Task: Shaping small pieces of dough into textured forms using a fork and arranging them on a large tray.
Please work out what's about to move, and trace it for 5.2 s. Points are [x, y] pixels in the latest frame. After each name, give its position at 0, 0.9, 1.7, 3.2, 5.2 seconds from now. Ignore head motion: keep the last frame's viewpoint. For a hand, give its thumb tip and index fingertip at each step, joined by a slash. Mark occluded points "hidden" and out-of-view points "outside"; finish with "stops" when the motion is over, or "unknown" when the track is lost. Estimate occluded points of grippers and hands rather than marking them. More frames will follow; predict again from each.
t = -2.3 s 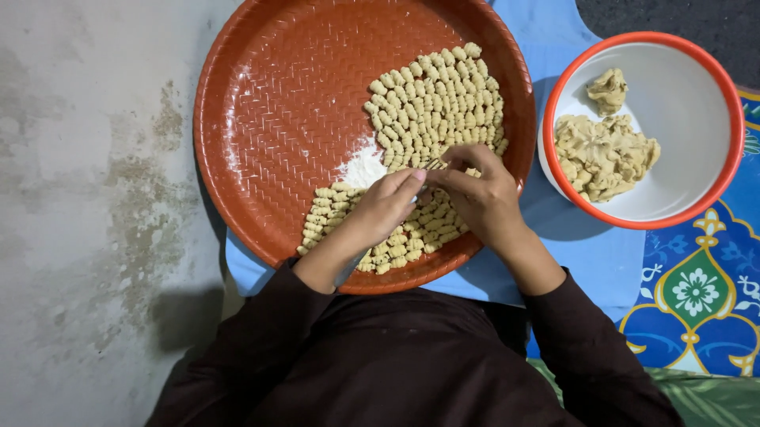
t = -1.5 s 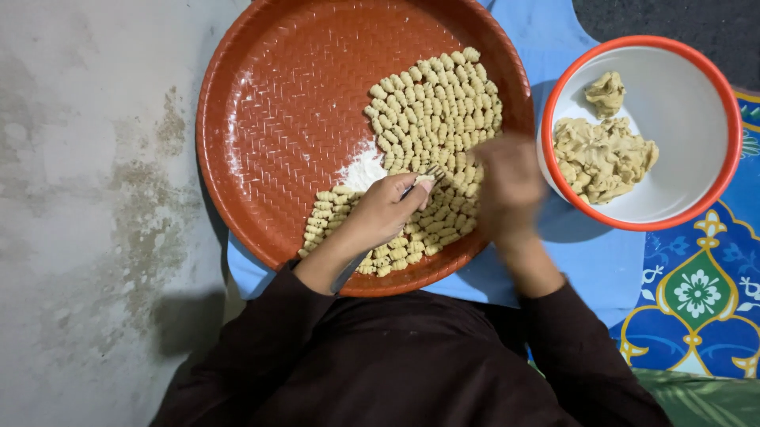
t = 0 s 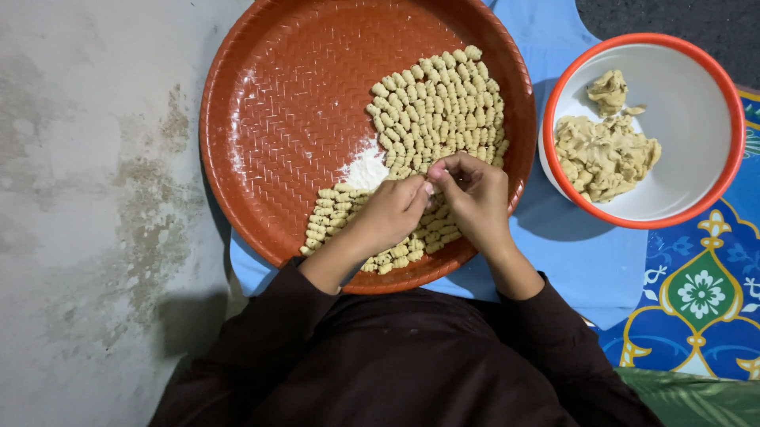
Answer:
metal fork: [386, 231] [389, 222] [385, 230] [387, 226] [370, 198]
left hand: [423, 195]/[422, 211] [422, 194]/[425, 210] [409, 158]/[416, 209] [407, 163]/[423, 206] [365, 138]/[402, 167]
right hand: [430, 170]/[430, 168] [437, 167]/[455, 152] [424, 175]/[422, 173] [437, 162]/[434, 160] unknown

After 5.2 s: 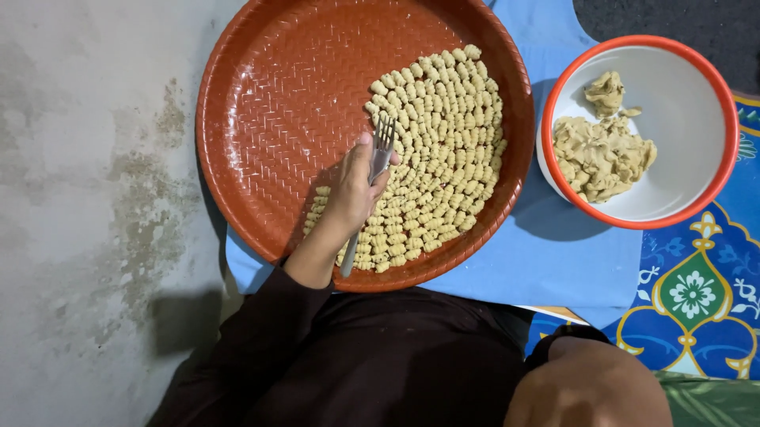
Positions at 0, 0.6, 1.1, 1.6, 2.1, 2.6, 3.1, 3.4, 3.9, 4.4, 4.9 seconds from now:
large round red-brown tray: [365, 133] [365, 133] [370, 127] [363, 126] [366, 132] [369, 129] [364, 126] [366, 126] [382, 125] [378, 131] [378, 131]
metal fork: [367, 196] [343, 198] [214, 210] [224, 250] [224, 297] [212, 252] [222, 254] [241, 298] [291, 274] [326, 214] [340, 208]
left hand: [362, 135]/[399, 165] [367, 158]/[377, 151] [223, 191]/[221, 202] [237, 205]/[243, 213] [266, 246]/[272, 251] [234, 200]/[237, 210] [243, 207]/[242, 227] [286, 247]/[294, 243] [325, 224]/[340, 236] [352, 169]/[370, 172] [366, 166]/[383, 170]

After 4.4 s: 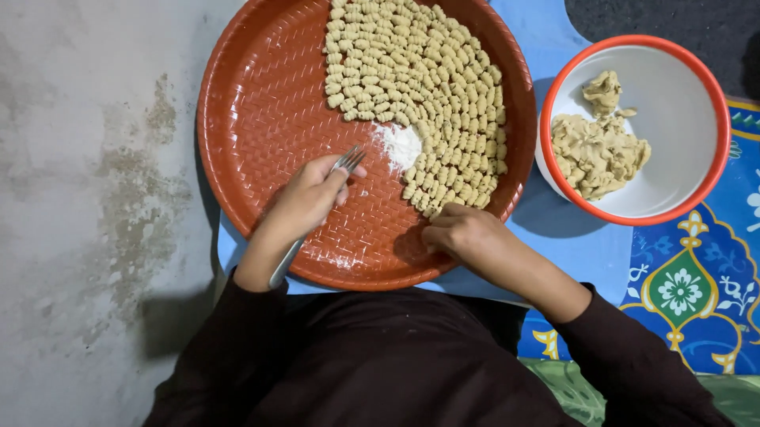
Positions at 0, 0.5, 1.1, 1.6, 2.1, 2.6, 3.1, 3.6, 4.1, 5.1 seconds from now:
metal fork: [316, 216] [329, 210] [349, 208] [348, 211] [350, 213] [351, 214] [353, 220] [367, 229] [366, 231] [370, 222]
small dough piece: hidden hidden hidden [624, 117] [639, 113] [639, 119] [535, 147] [415, 180] [409, 188] [424, 173]
left hand: [341, 170]/[360, 174] [354, 167]/[371, 171] [371, 165]/[389, 171] [368, 170]/[388, 172] [371, 171]/[388, 176] [371, 174]/[388, 175] [376, 183]/[395, 185] [395, 198]/[415, 190] [395, 197]/[409, 198] [393, 166]/[413, 185]
right hand: [427, 243]/[438, 248] [576, 143]/[576, 115] [610, 126]/[613, 121] [632, 109]/[647, 112] [632, 103]/[638, 105] [642, 101]/[627, 108] [685, 80]/[677, 85] [411, 188]/[413, 179] [416, 180]/[413, 182] [428, 166]/[423, 166]

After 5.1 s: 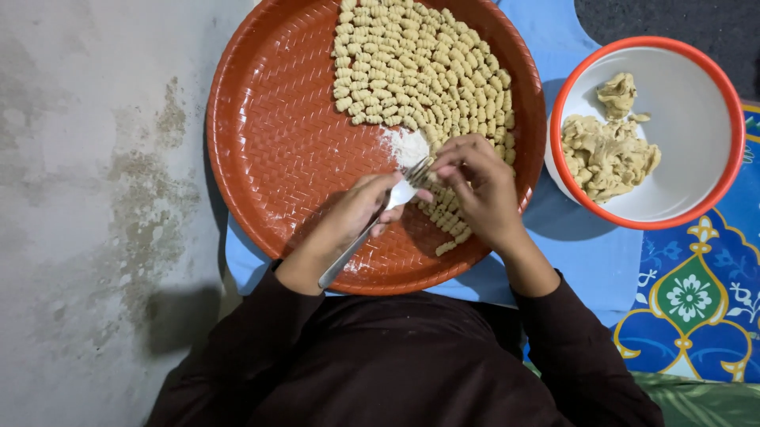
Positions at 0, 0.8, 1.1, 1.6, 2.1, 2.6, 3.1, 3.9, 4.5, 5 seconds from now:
metal fork: [378, 221] [401, 189] [404, 199] [402, 195] [402, 198] [407, 201] [406, 198] [403, 191] [405, 194] [410, 196]
small dough piece: [435, 172] [453, 159] [420, 181] [415, 179] [427, 177] [420, 182] [418, 180] [419, 168] [425, 169] [432, 162]
left hand: [403, 164]/[422, 184] [408, 172]/[413, 182] [409, 187]/[423, 197] [412, 186]/[415, 205] [414, 193]/[415, 212] [410, 185]/[411, 208] [418, 195]/[425, 206] [401, 198]/[417, 200] [405, 201]/[421, 207] [403, 202]/[430, 200]
right hand: [439, 165]/[434, 165] [455, 158]/[456, 144] [432, 170]/[423, 178] [432, 182]/[418, 173] [418, 175]/[421, 177] [438, 163]/[425, 173] [428, 163]/[422, 173] [418, 172]/[416, 173] [423, 168]/[426, 157] [428, 167]/[427, 154]

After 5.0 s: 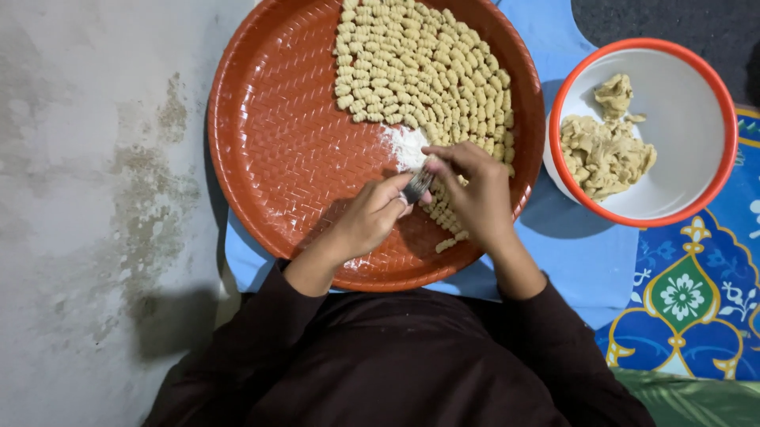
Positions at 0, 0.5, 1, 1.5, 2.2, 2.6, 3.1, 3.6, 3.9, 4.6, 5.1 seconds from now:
metal fork: [410, 193] [396, 176] [399, 174] [401, 176] [406, 191] [402, 190] [403, 195] [407, 197] [413, 204] [417, 199] [408, 203]
small dough piece: [432, 159] [436, 239] stops
small dough piece: [636, 117] [636, 117] [636, 117] [638, 126] [427, 184] [416, 180] [424, 181] [422, 192] [435, 197] [423, 188] [421, 196]
left hand: [403, 200]/[430, 197] [391, 185]/[415, 184] [393, 183]/[416, 183] [395, 186]/[416, 187] [405, 194]/[425, 192] [407, 185]/[420, 202] [416, 191]/[414, 214] [415, 195]/[413, 214] [419, 199]/[413, 228] [417, 196]/[422, 209] [423, 207]/[414, 220]
right hand: [428, 164]/[427, 151] [435, 242]/[433, 234] [691, 109]/[685, 88] [643, 129]/[641, 120] [431, 184]/[426, 180] [430, 179]/[418, 183] [408, 188]/[413, 172] [431, 178]/[437, 173] [448, 176]/[444, 182] [691, 108]/[689, 114] [426, 187]/[432, 176]

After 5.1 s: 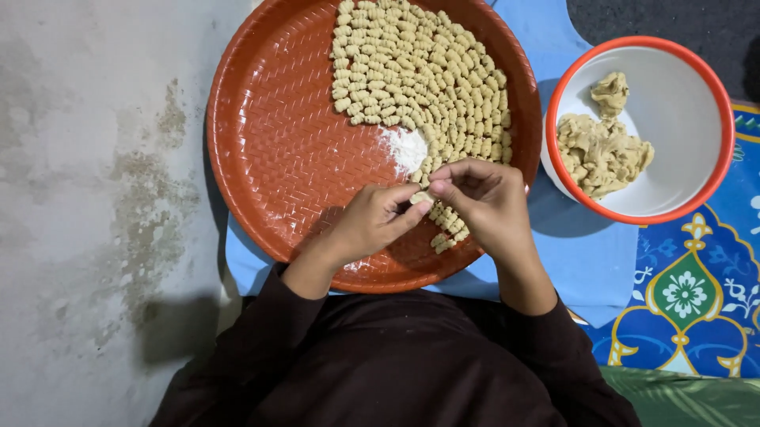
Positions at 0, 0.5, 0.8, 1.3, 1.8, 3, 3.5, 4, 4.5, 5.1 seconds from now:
metal fork: [408, 204] [409, 200] [409, 197] [409, 194] [407, 191] [411, 192] [413, 194] [404, 177] stops
small dough piece: [422, 197] [428, 187] [427, 179] [424, 180] [422, 171] [426, 177] [433, 172] [449, 188] [436, 231] [436, 231]
left hand: [424, 208]/[415, 220] [414, 200]/[426, 200] [410, 196]/[425, 194] [415, 188]/[418, 206] [402, 198]/[416, 201] [404, 204]/[422, 199] [409, 207]/[430, 193] [397, 188]/[418, 177] [392, 185]/[413, 174] [395, 190]/[414, 190]
right hand: [427, 187]/[433, 177] [421, 189]/[428, 172] [423, 181]/[428, 160] [442, 171]/[434, 159] [418, 177]/[415, 172] [432, 163]/[425, 165] [437, 162]/[430, 156] [444, 191]/[440, 171] [514, 196]/[510, 168] [624, 148]/[612, 138]

